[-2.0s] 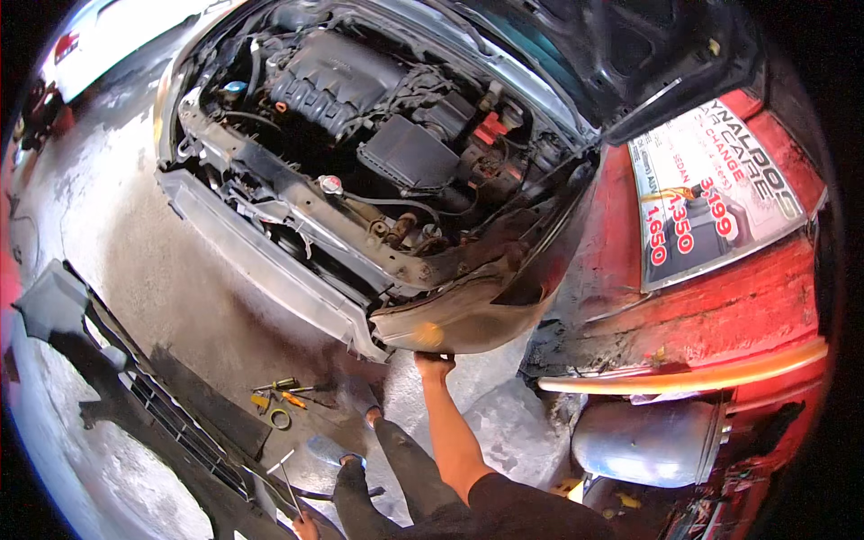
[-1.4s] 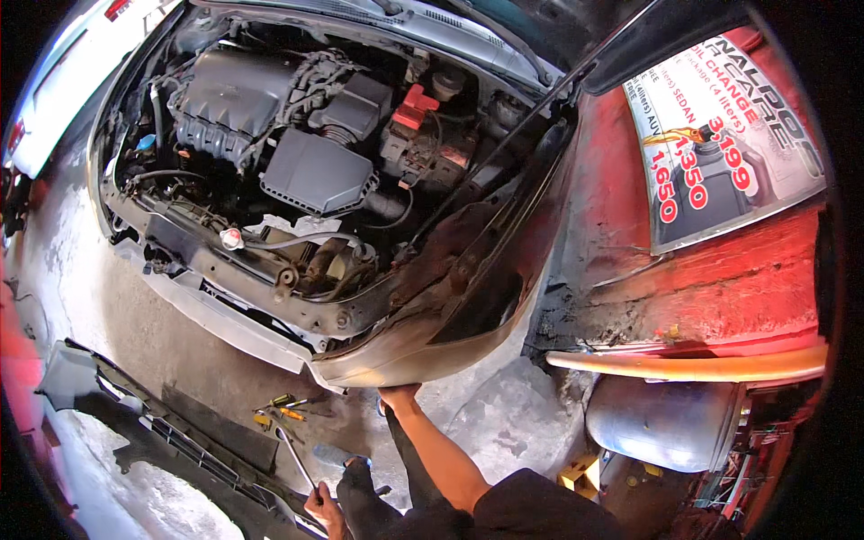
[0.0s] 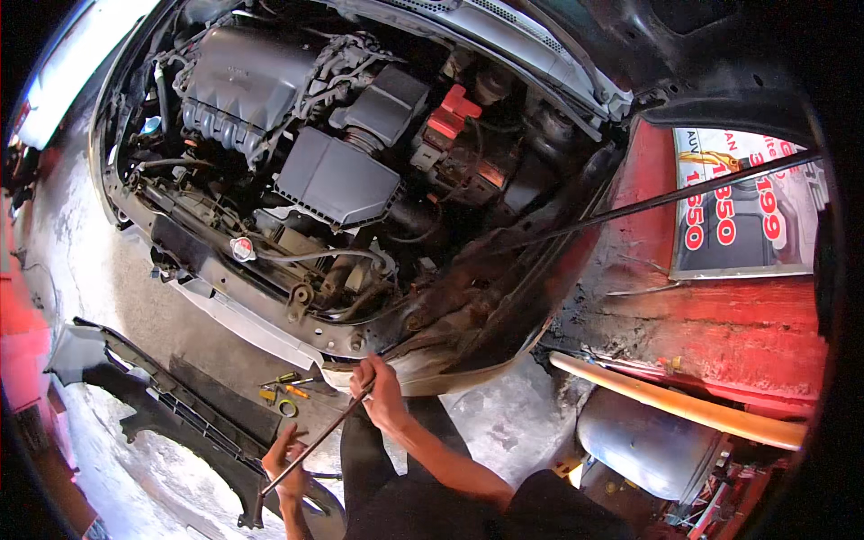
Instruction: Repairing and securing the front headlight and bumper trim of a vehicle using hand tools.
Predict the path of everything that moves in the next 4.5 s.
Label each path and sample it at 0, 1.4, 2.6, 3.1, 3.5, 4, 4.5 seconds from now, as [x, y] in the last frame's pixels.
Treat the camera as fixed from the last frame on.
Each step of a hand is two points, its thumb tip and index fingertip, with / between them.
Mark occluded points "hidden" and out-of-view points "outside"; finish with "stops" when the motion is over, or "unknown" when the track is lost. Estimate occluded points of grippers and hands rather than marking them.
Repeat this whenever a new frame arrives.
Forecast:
metal T-handle socket wrench: [316, 443] [354, 416] [371, 338] [436, 336] [387, 361] [336, 359] [371, 372]
left hand: [298, 447]/[286, 425] [354, 460]/[358, 434] [394, 362]/[382, 350] [401, 390]/[389, 374] [368, 352]/[384, 369] [360, 385]/[374, 332] [373, 351]/[389, 386]
right hand: [369, 352]/[371, 381] [370, 355]/[351, 374] [380, 335]/[357, 344] [488, 356]/[428, 345] [370, 291]/[359, 294] [372, 327]/[350, 330] [379, 335]/[366, 326]

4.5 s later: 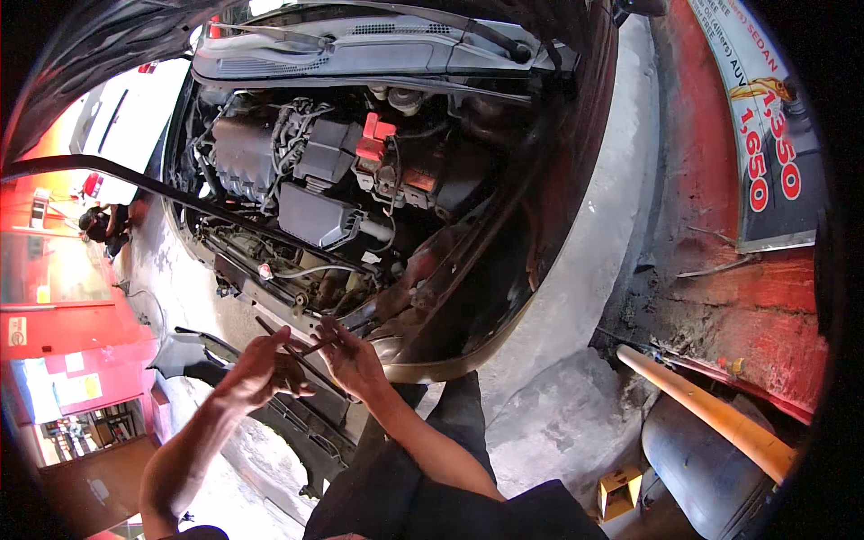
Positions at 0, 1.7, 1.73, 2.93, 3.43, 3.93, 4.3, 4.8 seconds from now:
left hand: [283, 333]/[300, 358] [297, 351]/[294, 374] [293, 347]/[299, 377] [293, 347]/[301, 370] [308, 362]/[302, 367] [311, 372]/[293, 355] [299, 367]/[285, 322] [284, 332]/[286, 362]
right hand: [341, 328]/[330, 321] [332, 331]/[323, 338] [331, 331]/[322, 337] [335, 335]/[325, 338] [337, 336]/[329, 340] [335, 335]/[327, 340] [339, 333]/[331, 336] [336, 327]/[327, 330]

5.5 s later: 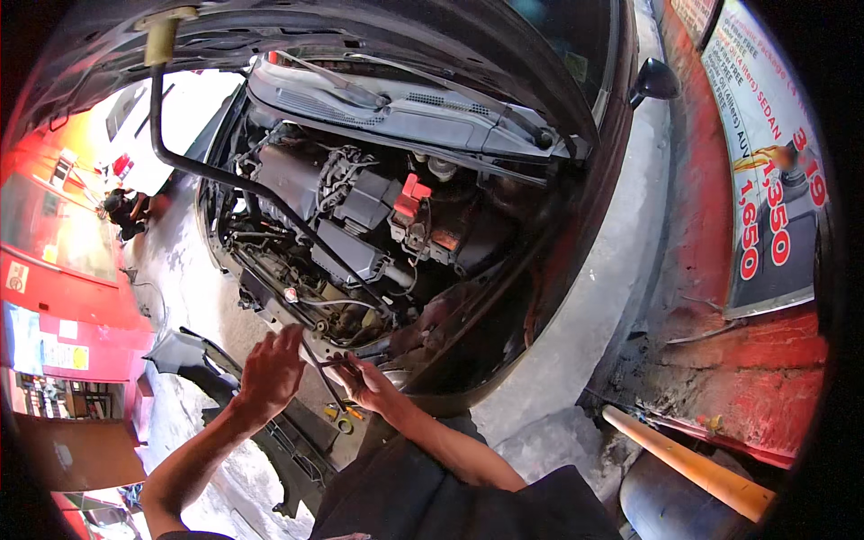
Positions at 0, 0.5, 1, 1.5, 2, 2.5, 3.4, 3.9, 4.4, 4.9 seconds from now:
metal T-handle socket wrench: [328, 364] [332, 361] [335, 353] [345, 359] [341, 361] [341, 366] [345, 366] [338, 386] [340, 376] [343, 374]
left hand: [314, 364]/[302, 341] [323, 361]/[303, 368] [327, 362]/[320, 365] [339, 365]/[335, 349] [327, 369]/[325, 353] [329, 365]/[320, 363] [329, 371]/[318, 369] [321, 394]/[323, 383] [332, 384]/[321, 380] [325, 396]/[327, 373]

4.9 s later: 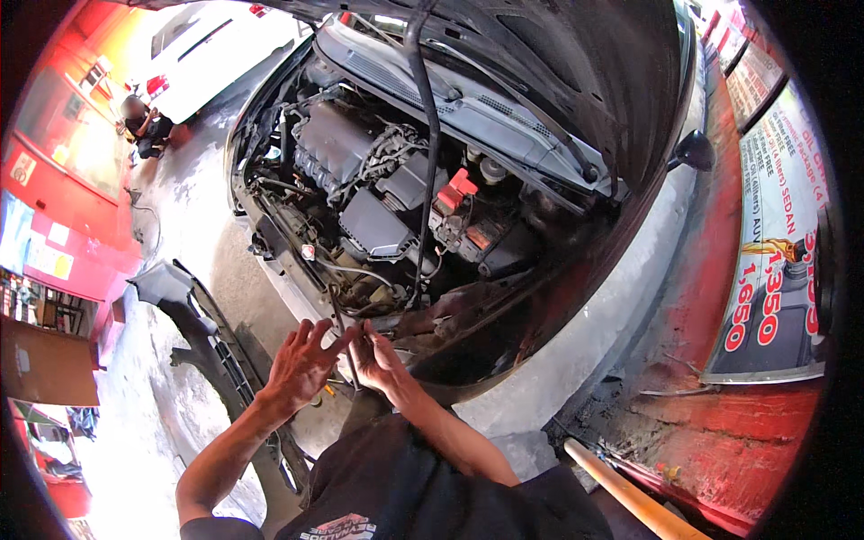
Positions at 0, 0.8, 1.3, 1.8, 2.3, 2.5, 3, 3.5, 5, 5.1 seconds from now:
metal T-handle socket wrench: [346, 342] [333, 370] [294, 364] [279, 387] [282, 376] [280, 382] [280, 384] [282, 386] [350, 383] [349, 384]
left hand: [333, 358]/[342, 335] [325, 372]/[321, 361] [265, 395]/[277, 410] [268, 416]/[284, 429] [268, 412]/[284, 426] [267, 416]/[283, 430] [268, 416]/[284, 432] [270, 414]/[285, 429] [319, 409]/[331, 408] [320, 409]/[331, 414]
right hand: [369, 322]/[358, 328] [351, 348]/[340, 358] [401, 319]/[414, 318] [403, 328]/[415, 323] [416, 306]/[415, 313] [405, 329]/[416, 325] [416, 333]/[411, 333] [410, 332]/[405, 331] [401, 304]/[392, 301] [396, 304]/[388, 303]

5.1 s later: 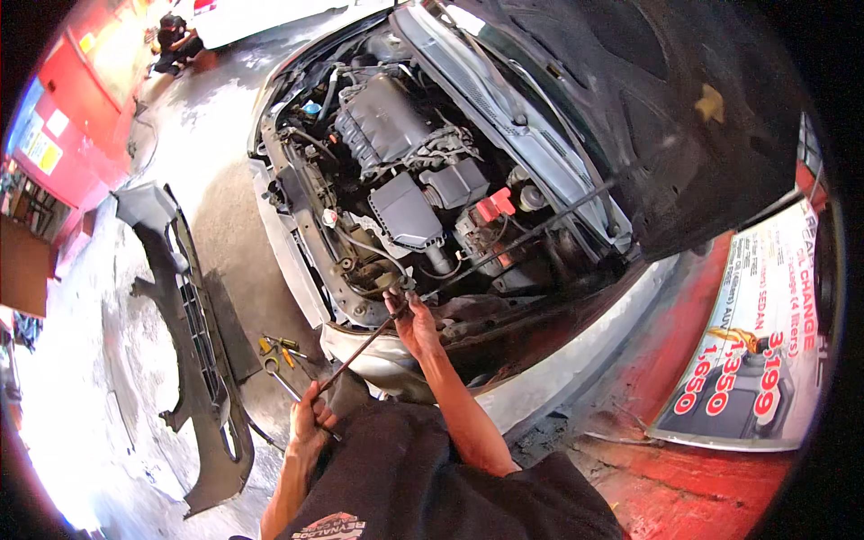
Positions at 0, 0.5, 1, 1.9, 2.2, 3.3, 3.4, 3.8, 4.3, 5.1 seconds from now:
metal T-handle socket wrench: [347, 363] [334, 347] [327, 327] [331, 315] [338, 311] [322, 313] [313, 313] [325, 313] [327, 313] [367, 313]
left hand: [312, 384]/[321, 391] [308, 369]/[307, 371] [325, 332]/[314, 338] [334, 314]/[319, 320] [344, 310]/[324, 315] [358, 330]/[408, 282] [366, 327]/[396, 252] [346, 321]/[385, 322] [343, 325]/[375, 319] [380, 317]/[379, 309]
right hand: [411, 295]/[404, 292] [386, 304]/[375, 300] [362, 316]/[361, 308] [359, 314]/[353, 317] [360, 315]/[357, 316] [365, 314]/[357, 315] [363, 313]/[357, 312] [364, 314]/[359, 314] [365, 314]/[357, 314] [383, 316]/[374, 316]

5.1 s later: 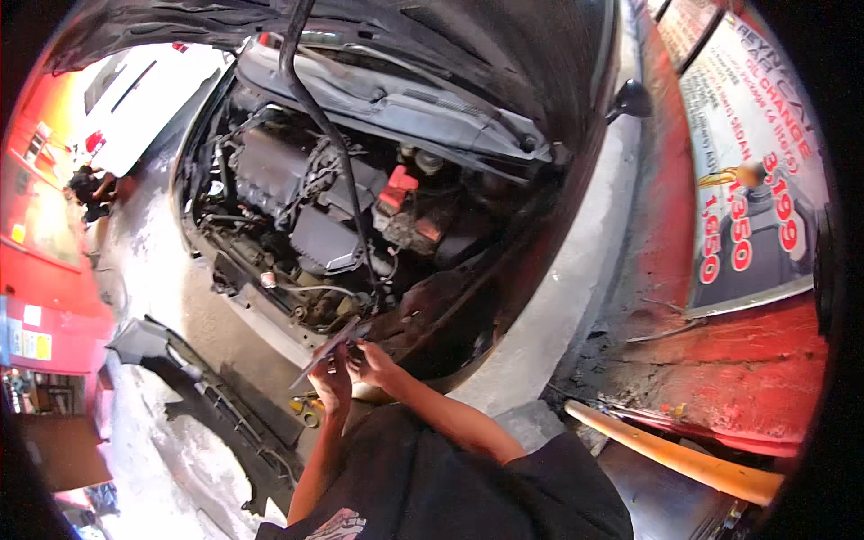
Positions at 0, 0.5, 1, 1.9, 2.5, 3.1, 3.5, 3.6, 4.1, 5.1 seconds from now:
metal T-handle socket wrench: [333, 350] [346, 354] [325, 349] [351, 339] [341, 372] [319, 360] [323, 352] [304, 352] [291, 377] [307, 385]
left hand: [338, 352]/[334, 344] [334, 343]/[340, 340] [348, 348]/[348, 339] [353, 345]/[356, 335] [314, 319]/[330, 337] [323, 373]/[331, 371] [305, 363]/[310, 357] [278, 359]/[284, 359] [264, 393]/[281, 396] [290, 391]/[303, 394]
right hand: [356, 342]/[348, 345] [361, 369]/[350, 354] [297, 360]/[297, 349] [361, 303]/[381, 304] [353, 389]/[365, 390] [374, 412]/[382, 412] [368, 407]/[380, 407] [382, 404]/[391, 404] [374, 404]/[381, 401] [456, 389]/[438, 376]

